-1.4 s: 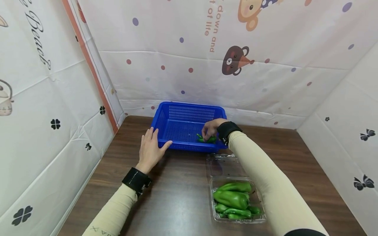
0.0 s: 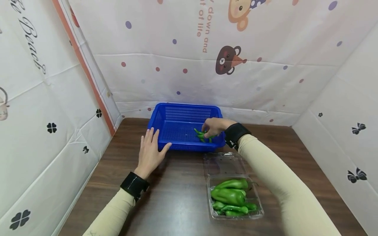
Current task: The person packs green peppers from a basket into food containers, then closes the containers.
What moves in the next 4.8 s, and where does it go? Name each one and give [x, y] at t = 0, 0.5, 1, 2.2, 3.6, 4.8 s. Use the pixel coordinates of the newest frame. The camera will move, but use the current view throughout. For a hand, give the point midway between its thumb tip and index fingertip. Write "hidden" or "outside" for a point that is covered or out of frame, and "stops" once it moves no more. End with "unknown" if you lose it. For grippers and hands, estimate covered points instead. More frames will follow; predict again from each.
bunch of long green peppers: [202, 135] [208, 136] [218, 150] [229, 192] [225, 203] [219, 201]
left hand: [164, 138] [181, 149] [196, 162] [216, 197] [216, 197] unknown
right hand: [204, 135] [210, 139] [218, 153] [230, 193] [226, 208] [222, 208]

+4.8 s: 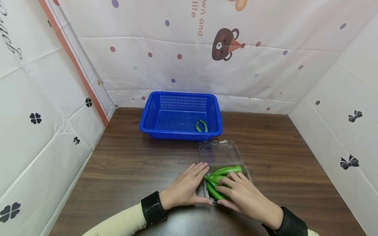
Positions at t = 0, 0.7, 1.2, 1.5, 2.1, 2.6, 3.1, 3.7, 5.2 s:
right hand: [218, 199] [216, 197] [215, 184] [212, 158] [196, 119] [194, 117] [196, 118] [205, 121] [200, 126]

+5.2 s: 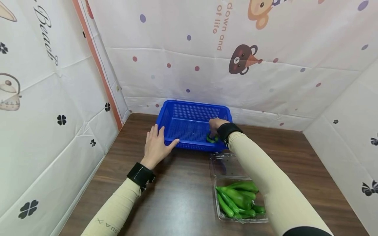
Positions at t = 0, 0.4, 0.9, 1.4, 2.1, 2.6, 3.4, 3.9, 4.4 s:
pair of small curved green peppers: [212, 139] [214, 139] [216, 137] [211, 135] [211, 135] [217, 142] [232, 162] [240, 175] [244, 185]
right hand: [213, 136] [210, 138] [214, 139] [210, 137] [212, 138] [217, 145] [231, 165] [239, 178] [240, 185]

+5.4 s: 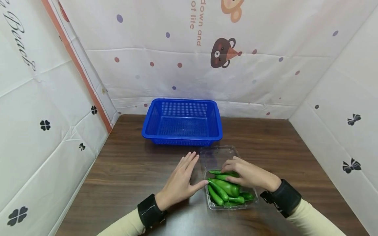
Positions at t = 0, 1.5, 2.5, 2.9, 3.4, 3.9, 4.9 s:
right hand: [225, 179] [245, 162] [246, 169] [247, 171] [248, 172] [248, 172] [261, 191]

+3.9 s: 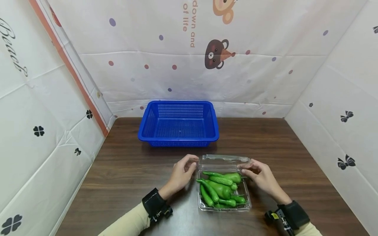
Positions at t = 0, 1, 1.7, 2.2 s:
left hand: [200, 164] [205, 189] [204, 199] [204, 205]
right hand: [244, 172] [257, 190] [250, 203] [247, 209]

